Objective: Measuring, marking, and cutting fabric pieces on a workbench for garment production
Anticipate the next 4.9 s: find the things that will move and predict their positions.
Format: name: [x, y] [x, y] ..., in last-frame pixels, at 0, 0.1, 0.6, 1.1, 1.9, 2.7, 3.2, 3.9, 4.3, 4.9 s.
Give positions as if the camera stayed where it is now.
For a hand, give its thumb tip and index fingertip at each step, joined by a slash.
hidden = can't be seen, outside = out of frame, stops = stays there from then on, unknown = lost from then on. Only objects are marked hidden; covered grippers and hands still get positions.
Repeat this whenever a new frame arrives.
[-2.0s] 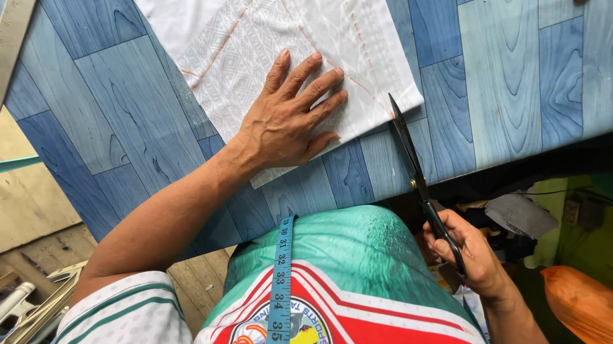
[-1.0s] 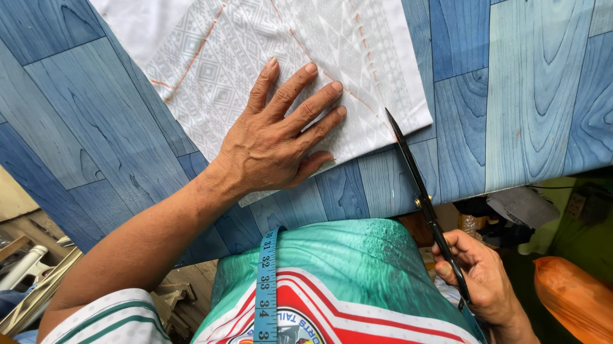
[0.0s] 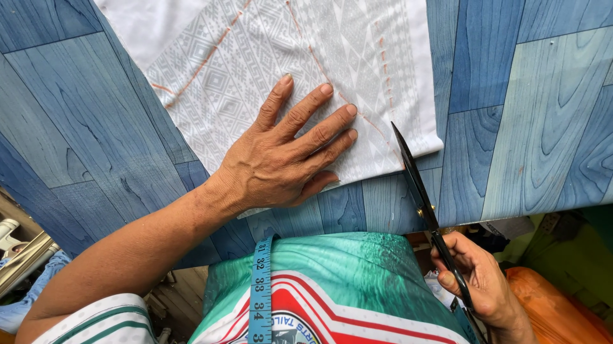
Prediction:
black tailor's scissors: [426, 211] [425, 210] [434, 204] [442, 199] [447, 180] [431, 164] [406, 164] [379, 153] [369, 130] [350, 98]
folded white patterned fabric piece: [259, 96] [259, 95] [259, 97] [257, 94] [254, 100] [251, 99] [252, 95] [240, 96] stops
left hand: [340, 173]/[353, 134] [341, 172]/[353, 134] [339, 171]/[354, 133] [336, 169]/[352, 132] [333, 172]/[347, 131] [330, 174]/[345, 133] [328, 177]/[341, 133] [313, 165]/[327, 140] [301, 171]/[311, 153] [300, 167]/[306, 155]
right hand: [438, 274]/[435, 259] [437, 273]/[434, 259] [453, 269]/[449, 255] [465, 262]/[463, 250] [471, 244]/[483, 238] [443, 229]/[468, 223] [414, 227]/[445, 224] [378, 216]/[401, 219] [367, 197]/[387, 203] [357, 169]/[366, 178]

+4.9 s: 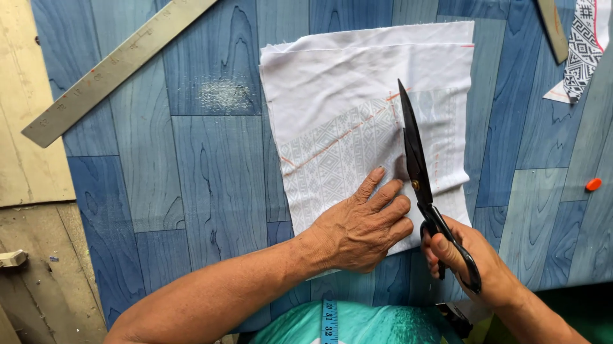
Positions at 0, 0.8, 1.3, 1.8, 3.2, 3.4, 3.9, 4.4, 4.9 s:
black tailor's scissors: [420, 185] [456, 205] [509, 170] [500, 173] [464, 131] [464, 135] [449, 153] [446, 157] [438, 163]
folded white patterned fabric piece: [343, 172] [347, 187] [354, 215] [321, 272] [298, 258] [296, 259] [299, 260] [296, 257] [294, 257]
left hand: [390, 233]/[397, 224] [396, 251]/[402, 233] [413, 215]/[408, 164] [378, 266]/[371, 231] [374, 259]/[350, 220] [373, 258]/[351, 220] [371, 264]/[350, 224] stops
right hand: [433, 239]/[426, 247] [483, 246]/[474, 255] [550, 208]/[571, 213] [560, 209]/[571, 193] [524, 157]/[544, 127] [524, 162]/[549, 133] [507, 186]/[528, 158] [504, 193]/[525, 168] [492, 200]/[521, 174]

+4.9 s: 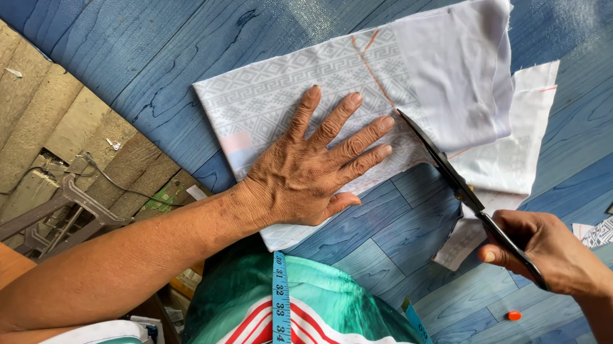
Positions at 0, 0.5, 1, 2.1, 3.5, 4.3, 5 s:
black tailor's scissors: [465, 192] [458, 181] [454, 172] [443, 151] [346, 146] [533, 269] [561, 221]
folded white patterned fabric piece: [302, 132] [307, 133] [311, 133] [314, 129] [301, 156] [314, 165] [314, 165]
white fabric offcuts: [506, 164] [506, 164] [506, 164] [506, 164] [506, 164] [496, 134] [456, 329]
left hand: [354, 202]/[392, 147] [354, 204]/[392, 145] [354, 204]/[391, 147] [355, 202]/[390, 147] [331, 55]/[352, 31] [489, 163]/[542, 76] outside
right hand: [477, 253]/[516, 254] [467, 243]/[502, 245] [458, 236]/[505, 235] [441, 216]/[478, 224] [305, 199]/[315, 225] [478, 286]/[484, 310] outside

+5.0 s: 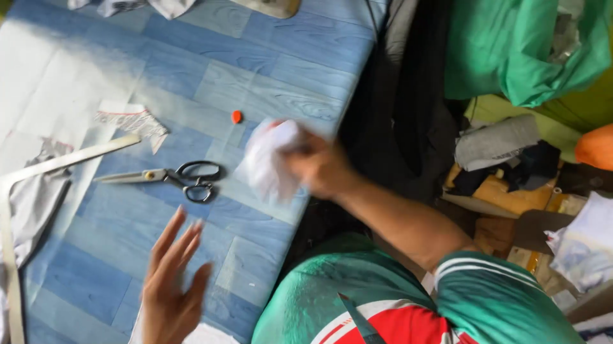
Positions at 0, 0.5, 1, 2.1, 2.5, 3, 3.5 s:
folded white patterned fabric piece: [201, 335] [184, 340] [162, 328] outside stops
black-and-white patterned fabric strip: [134, 121] [134, 121] [134, 121] [205, 230] [200, 241] [154, 234] [207, 239]
left hand: [204, 264]/[192, 227] [174, 327]/[158, 312] [157, 303]/[134, 294] [149, 278]/[160, 273] [191, 285]/[201, 279] [164, 301]/[174, 294] [204, 309]/[211, 310]
right hand: [287, 149]/[284, 124] [389, 111]/[388, 101] [307, 96]/[301, 102] [92, 260]/[93, 256] [94, 277]/[91, 276] [90, 243]/[95, 245] [160, 217]/[149, 220]

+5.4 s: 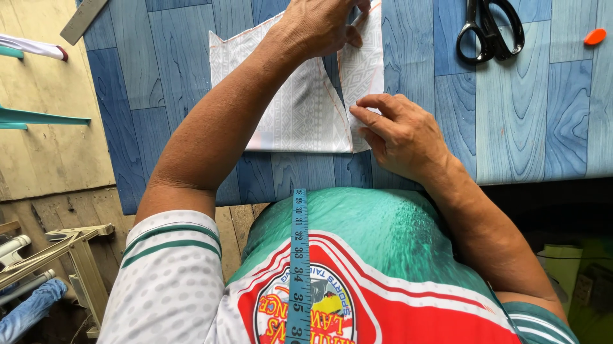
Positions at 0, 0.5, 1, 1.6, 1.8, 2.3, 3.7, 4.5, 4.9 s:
black-and-white patterned fabric strip: [364, 75] [358, 72] [352, 64] [350, 63] [349, 63] [349, 54] [355, 80] [356, 77] [366, 88]
left hand: [358, 44]/[360, 14] [352, 45]/[359, 8] [348, 44]/[353, 6] [340, 46]/[348, 7] [343, 46]/[349, 6] [336, 47]/outside [311, 71]/[325, 52] [312, 73]/[327, 51] [316, 75]/[332, 53]
right hand: [363, 123]/[354, 111] [364, 111]/[348, 104] [355, 96]/[337, 92] [356, 96]/[336, 90] [355, 98]/[334, 79] [341, 92]/[326, 65] [344, 29]/[322, 16] [344, 26]/[312, 16] [342, 70]/[337, 39]

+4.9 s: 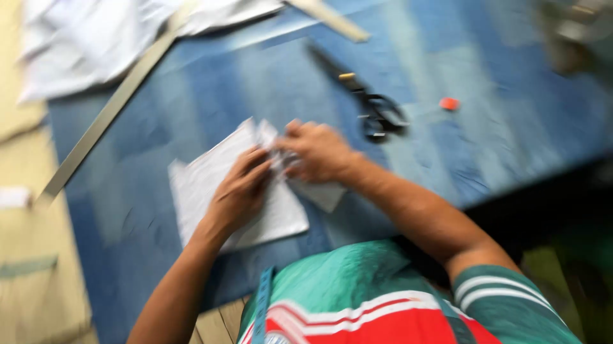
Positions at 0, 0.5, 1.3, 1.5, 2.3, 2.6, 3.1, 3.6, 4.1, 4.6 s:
black-and-white patterned fabric strip: [306, 177] [589, 175] hidden hidden hidden hidden hidden hidden hidden hidden
metal L-square ruler: [129, 86] [129, 86] [129, 86] [143, 56] outside outside outside [358, 13] stops
large white garment panel: [125, 33] [125, 33] [125, 33] [125, 33] [125, 33] [123, 4] [115, 33] [85, 86] outside outside
left hand: [264, 179]/[271, 162] [210, 181]/[199, 156] [187, 165]/[180, 152] [123, 117]/[101, 97] [226, 34]/[246, 14] [92, 89]/[82, 76] [144, 130]/[136, 122] [75, 27]/[62, 21] outside outside
right hand: [285, 168]/[274, 149] outside unknown

